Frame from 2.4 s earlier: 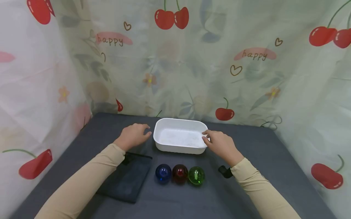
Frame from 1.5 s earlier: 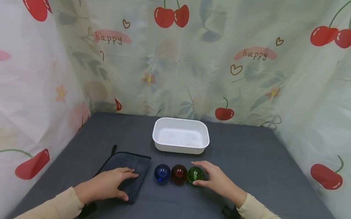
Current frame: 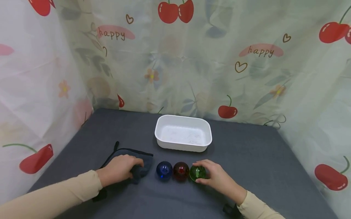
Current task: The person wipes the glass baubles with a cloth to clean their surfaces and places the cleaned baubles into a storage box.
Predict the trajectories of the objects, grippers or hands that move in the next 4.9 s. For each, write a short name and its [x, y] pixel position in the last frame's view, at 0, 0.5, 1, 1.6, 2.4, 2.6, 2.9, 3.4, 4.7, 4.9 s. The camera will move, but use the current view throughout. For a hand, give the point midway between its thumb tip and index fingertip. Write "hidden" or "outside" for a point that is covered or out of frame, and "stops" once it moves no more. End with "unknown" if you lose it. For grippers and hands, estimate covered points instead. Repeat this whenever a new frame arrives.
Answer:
dark gray cloth: [131, 165] [133, 154] [153, 128] [178, 139] [177, 146] [175, 144] stops
green glass bauble: [198, 173] [198, 173] [202, 142] [190, 138] [187, 136] [188, 137] [187, 135] stops
left hand: [140, 170] [136, 152] [147, 120] [179, 128] [179, 130] [180, 131] [177, 130] stops
right hand: [193, 170] [194, 171] [203, 142] [192, 138] [187, 136] [184, 137] [187, 135] [185, 134] [182, 136] [184, 133]

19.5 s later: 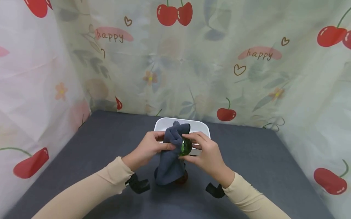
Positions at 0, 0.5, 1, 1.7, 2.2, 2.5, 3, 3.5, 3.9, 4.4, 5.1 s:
green glass bauble: [186, 146] [183, 143] [182, 142] [183, 141] [182, 142] [182, 142] [182, 142] [182, 141] [182, 143] [180, 139] [183, 138]
left hand: [177, 140] [174, 137] [172, 138] [172, 138] [171, 140] [173, 139] [172, 138] [170, 138] [172, 136] [171, 136] [173, 134]
right hand: [182, 145] [181, 143] [181, 142] [181, 141] [180, 141] [177, 142] [179, 142] [182, 140] [177, 142] [178, 140] [178, 138]

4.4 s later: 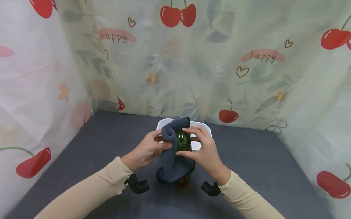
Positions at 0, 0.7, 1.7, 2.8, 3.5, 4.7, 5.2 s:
dark gray cloth: [173, 151] [175, 149] [175, 152] [169, 158] [173, 154] [174, 155] [177, 154]
green glass bauble: [183, 141] [186, 140] [186, 142] [183, 148] [186, 142] [184, 144] [188, 144]
left hand: [174, 137] [176, 135] [176, 138] [173, 140] [174, 139] [176, 141] [178, 143]

